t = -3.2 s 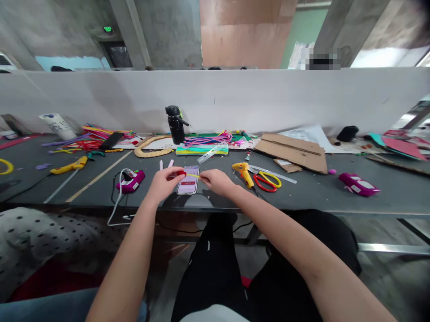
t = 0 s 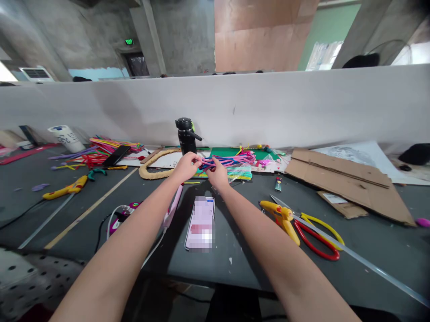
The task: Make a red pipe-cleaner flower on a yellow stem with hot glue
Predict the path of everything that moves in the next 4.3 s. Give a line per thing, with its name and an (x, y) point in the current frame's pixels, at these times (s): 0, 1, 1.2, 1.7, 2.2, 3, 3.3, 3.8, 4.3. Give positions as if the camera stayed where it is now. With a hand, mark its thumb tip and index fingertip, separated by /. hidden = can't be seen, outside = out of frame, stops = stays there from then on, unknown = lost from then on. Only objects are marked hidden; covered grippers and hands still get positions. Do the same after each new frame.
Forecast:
long red pipe cleaner: (208, 161) (172, 159) (135, 179) (173, 224) (194, 277) (248, 214) (175, 212) (163, 202) (161, 200)
yellow hot glue gun: (284, 218) (284, 218) (284, 218) (284, 218) (284, 218) (274, 219) (214, 216) (182, 197) (179, 195)
left hand: (200, 162)/(201, 163) (146, 165)/(145, 164) (87, 224)/(90, 213) (100, 301)/(91, 292) (156, 320)/(150, 290) (142, 289)/(150, 271) (124, 295)/(132, 275) (122, 319)/(136, 306) outside/(168, 307)

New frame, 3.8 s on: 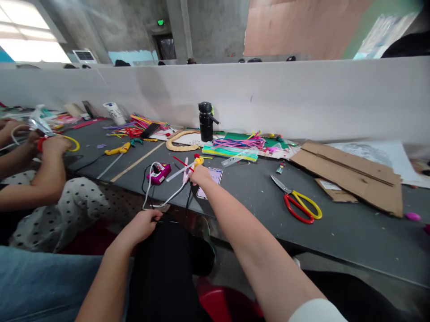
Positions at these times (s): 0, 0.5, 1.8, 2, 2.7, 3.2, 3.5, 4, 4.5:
long red pipe cleaner: (184, 165) (183, 163) (249, 188) (246, 187) (224, 192) (217, 183) (215, 184) (218, 182) (219, 185)
scissors with red and yellow handles: (294, 198) (294, 198) (294, 198) (294, 198) (294, 198) (293, 196) (291, 195) (280, 195) (273, 196)
left hand: (156, 223)/(163, 221) (183, 239)/(183, 226) (249, 188)/(249, 193) (249, 189)/(250, 189) (257, 195)/(258, 199) (248, 177)/(246, 179) (246, 176)/(245, 181) (248, 170)/(245, 177) (250, 170)/(250, 174)
right hand: (190, 177)/(192, 177) (187, 174)/(191, 174) (272, 196)/(269, 199) (269, 194)/(270, 200) (266, 194)/(265, 200) (297, 206)/(301, 202) (296, 205)/(300, 202) (273, 199)/(280, 200) (268, 200)/(272, 200)

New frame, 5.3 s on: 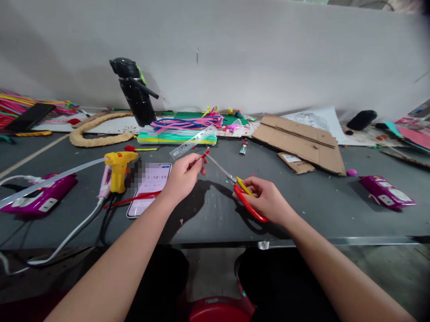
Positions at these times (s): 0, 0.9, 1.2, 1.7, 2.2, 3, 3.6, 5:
long red pipe cleaner: (158, 193) (158, 193) (158, 193) (156, 194) (156, 193) (151, 196) (150, 197) (157, 199)
scissors with red and yellow handles: (239, 186) (238, 185) (238, 185) (232, 185) (232, 182) (237, 177) (238, 186) (236, 187)
left hand: (205, 160)/(207, 166) (205, 160)/(206, 168) (204, 161)/(206, 167) (201, 168)/(200, 174) (201, 167)/(200, 172) (196, 166)/(198, 171) (196, 163)/(198, 165) (204, 163)/(205, 170)
right hand: (234, 195)/(239, 193) (234, 195)/(239, 193) (234, 193)/(239, 194) (228, 189)/(244, 197) (227, 186)/(238, 197) (230, 182)/(239, 192) (234, 191)/(240, 198) (232, 192)/(245, 199)

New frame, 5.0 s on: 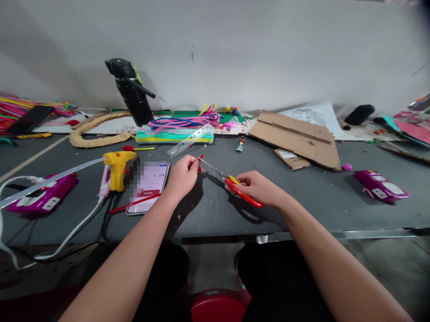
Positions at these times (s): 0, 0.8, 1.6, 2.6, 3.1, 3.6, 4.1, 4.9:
long red pipe cleaner: (155, 196) (155, 196) (146, 201) (141, 214) (139, 216) (134, 223) (129, 229) (134, 222)
left hand: (200, 161)/(201, 167) (199, 163)/(201, 169) (190, 162)/(191, 164) (199, 161)/(199, 166) (199, 161)/(199, 166) (196, 165)/(198, 169) (192, 167)/(196, 169) (196, 160)/(195, 161)

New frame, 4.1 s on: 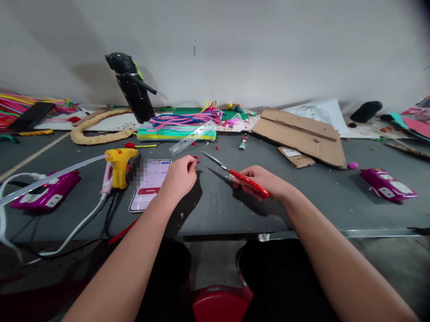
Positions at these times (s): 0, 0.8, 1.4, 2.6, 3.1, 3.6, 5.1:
long red pipe cleaner: (131, 226) (136, 219) (137, 219) (200, 158) (130, 223) (193, 158) (202, 157)
left hand: (194, 164)/(199, 166) (199, 157)/(197, 159) (200, 160)/(196, 156) (199, 161)/(200, 171) (197, 167)/(198, 172) (190, 165)/(195, 167) (200, 161)/(201, 165)
right hand: (228, 180)/(237, 191) (230, 190)/(245, 195) (229, 188)/(244, 195) (228, 187)/(237, 195) (225, 187)/(239, 194) (228, 187)/(238, 195) (229, 187)/(242, 196)

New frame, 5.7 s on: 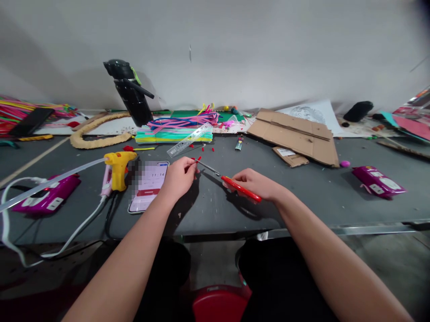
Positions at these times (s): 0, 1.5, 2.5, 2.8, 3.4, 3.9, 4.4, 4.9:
left hand: (197, 164)/(198, 168) (195, 161)/(195, 171) (198, 162)/(197, 173) (197, 163)/(197, 173) (196, 166)/(197, 174) (192, 170)/(194, 175) stops

